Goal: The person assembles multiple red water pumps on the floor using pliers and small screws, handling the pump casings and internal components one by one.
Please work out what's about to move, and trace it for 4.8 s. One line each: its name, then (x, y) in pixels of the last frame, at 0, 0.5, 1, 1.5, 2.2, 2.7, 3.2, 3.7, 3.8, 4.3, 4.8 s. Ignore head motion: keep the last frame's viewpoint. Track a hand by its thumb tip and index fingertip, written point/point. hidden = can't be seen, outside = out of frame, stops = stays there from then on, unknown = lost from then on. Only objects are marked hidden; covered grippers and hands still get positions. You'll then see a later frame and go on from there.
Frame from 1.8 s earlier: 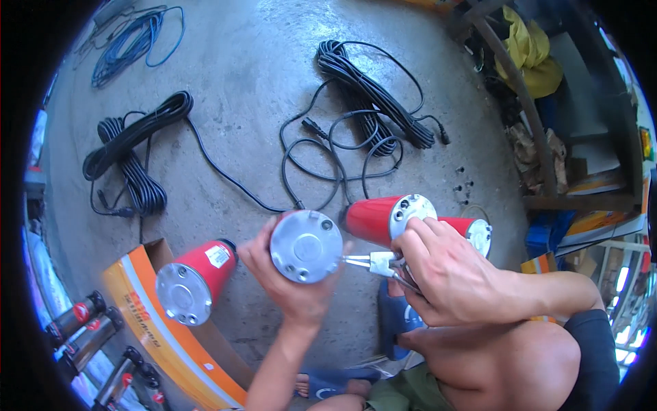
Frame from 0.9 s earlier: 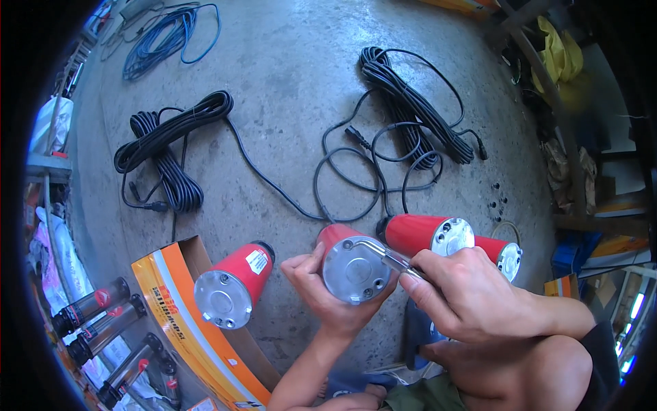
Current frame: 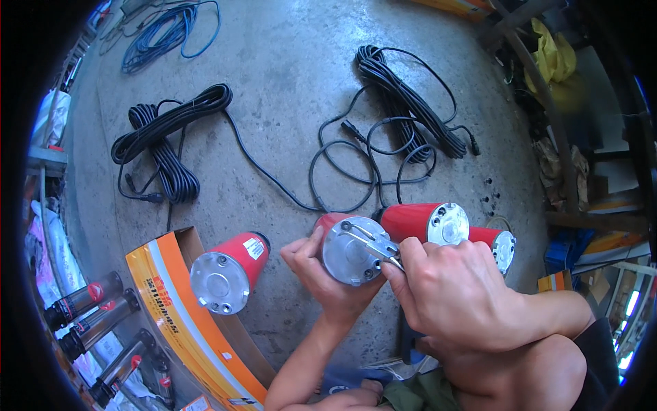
bent-nose metal pliers: (386, 251) (378, 254) (374, 253) (378, 240) (373, 230) (373, 239) (373, 247) (377, 258) (379, 257) (377, 237) (482, 194)
left hand: (394, 259)/(322, 231) (399, 264)/(319, 240) (398, 265)/(316, 243) (395, 255)/(320, 242) (335, 237)/(325, 224) (358, 258)/(327, 218) (360, 261)/(327, 219) (365, 267)/(331, 222) (366, 268)/(332, 223) (369, 262)/(332, 222) (369, 284)/(345, 263)
right hand: (387, 273)/(422, 273) (380, 279)/(409, 269) (378, 277)/(410, 274) (381, 252)/(414, 272) (376, 233)/(406, 273) (392, 260)/(410, 245) (390, 271)/(421, 262) (381, 281)/(416, 274) (384, 283)/(418, 275) (395, 262)/(422, 259) (476, 231)/(479, 229)

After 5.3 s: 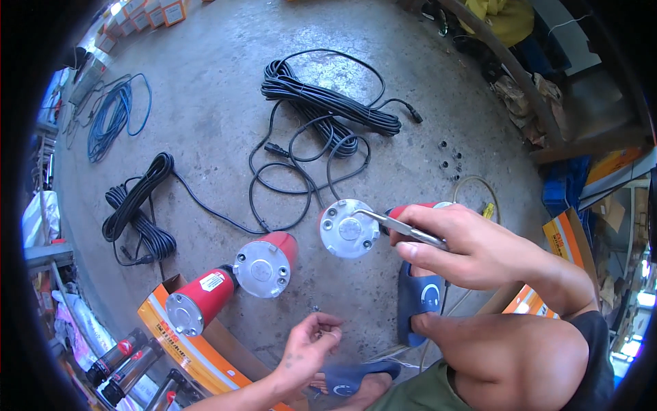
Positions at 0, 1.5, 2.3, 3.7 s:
bent-nose metal pliers: (400, 227) (373, 228) (371, 219) (382, 214)
left hand: (340, 332)/(342, 321) (363, 243)/(319, 215) (363, 243)/(317, 213) (370, 244)/(326, 211)
right hand: (404, 251)/(406, 244) (388, 246)/(402, 236) (397, 236)/(408, 223) (385, 232)/(407, 208)

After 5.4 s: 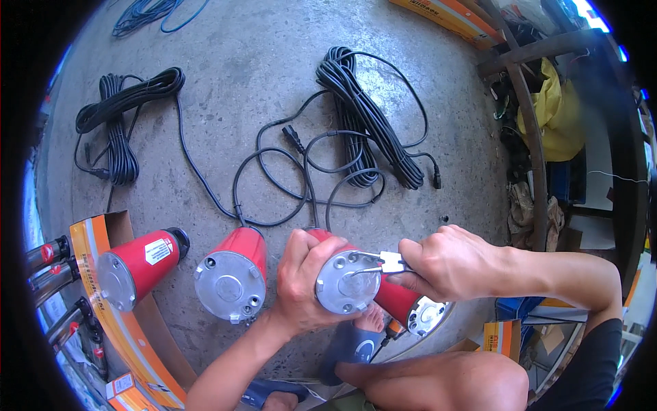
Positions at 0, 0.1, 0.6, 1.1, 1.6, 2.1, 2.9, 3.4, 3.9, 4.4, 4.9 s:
bent-nose metal pliers: (391, 263) (393, 261) (401, 259) (402, 259) (400, 263) (401, 255) (395, 243) (415, 242) (413, 316) (397, 308) (377, 308)
left hand: (374, 308)/(342, 240) (370, 305)/(346, 240) (357, 312)/(350, 240) (355, 300)/(352, 243) (354, 313)/(355, 243) (352, 303)/(358, 244) (352, 303)/(351, 240) (360, 276)/(353, 248) (348, 317)/(345, 318) (313, 329)/(298, 314) (356, 292)/(322, 236)
right hand: (395, 282)/(422, 264) (397, 280)/(423, 262) (408, 277)/(434, 255) (412, 275)/(439, 254) (411, 272)/(433, 256) (414, 270)/(436, 245) (391, 248)/(446, 257) (416, 243)/(453, 268) (424, 325)/(434, 346) (406, 329)/(416, 310) (393, 331)/(410, 318)

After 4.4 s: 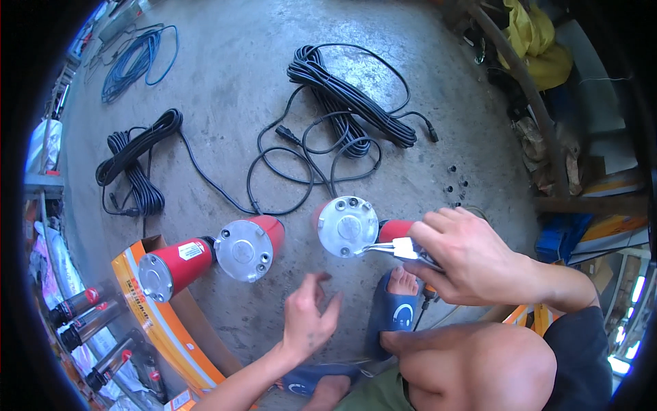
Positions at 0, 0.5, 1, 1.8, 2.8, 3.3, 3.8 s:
bent-nose metal pliers: (404, 250) (388, 255) (382, 263) (383, 245) (474, 263) (465, 269) (467, 273)
red water pump with silver base: (400, 232) (400, 232) (400, 232) (400, 232) (400, 232) (453, 237) (449, 236)
left hand: (341, 297)/(325, 285) (370, 248)/(321, 200) (374, 240)/(322, 203) (354, 253)/(345, 242) (416, 281)/(398, 254) (433, 281)/(420, 224) (432, 282)/(422, 226)
right hand: (420, 270)/(424, 247) (409, 276)/(422, 258) (396, 288)/(413, 277) (399, 269)/(417, 269) (478, 280)/(487, 270) (473, 288)/(483, 280) (475, 289)/(486, 281)

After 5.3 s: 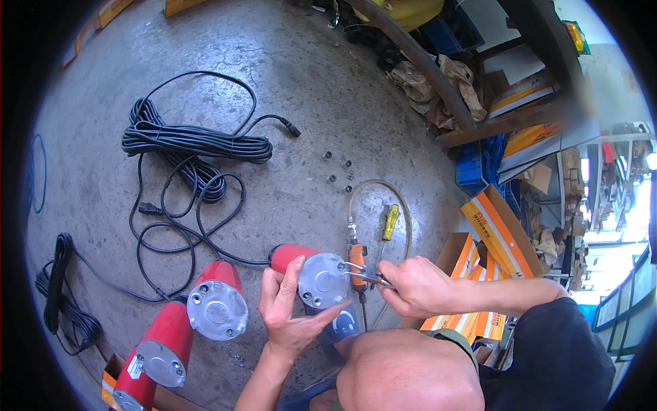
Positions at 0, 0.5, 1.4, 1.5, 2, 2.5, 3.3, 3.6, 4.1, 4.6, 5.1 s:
bent-nose metal pliers: (372, 275) (371, 273) (386, 278) (371, 285) (350, 289) (347, 293) (347, 295) (350, 296) (348, 295) (349, 296) (352, 291)
left hand: (341, 299)/(301, 255) (337, 295)/(299, 256) (335, 292)/(329, 296) (308, 320)/(305, 326) (335, 302)/(283, 260) (336, 298)/(290, 260) (337, 296)/(289, 257) (338, 292)/(290, 261) (339, 283)/(286, 262) (337, 269)/(291, 245) (341, 265)/(296, 245)
right hand: (384, 292)/(393, 281) (389, 284)/(397, 272) (391, 302)/(394, 297) (385, 306)/(390, 293) (367, 302)/(377, 285) (364, 306)/(374, 289) (364, 307)/(374, 289) (367, 305)/(378, 288) (364, 307)/(374, 291) (359, 307)/(368, 293) (365, 304)/(373, 288)

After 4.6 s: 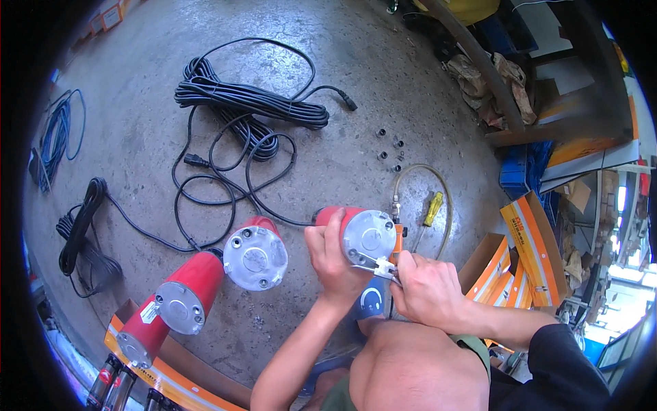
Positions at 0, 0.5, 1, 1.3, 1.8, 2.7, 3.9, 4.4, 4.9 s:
bent-nose metal pliers: (385, 269) (389, 265) (393, 261) (388, 259) (391, 255) (392, 245) (406, 255) (302, 275) (294, 271)
left hand: (378, 240)/(338, 208) (382, 237)/(342, 209) (381, 243)/(349, 208) (379, 247)/(350, 208) (385, 249)/(355, 207) (396, 259)/(360, 206) (367, 271)/(336, 239) (273, 314)/(273, 301) (275, 317)/(282, 317)
right hand: (393, 282)/(405, 269) (399, 280)/(410, 265) (403, 276)/(414, 261) (404, 272)/(418, 256) (411, 264)/(422, 248) (417, 256)/(427, 239) (423, 277)/(410, 263) (303, 287)/(315, 288) (316, 284)/(321, 274)

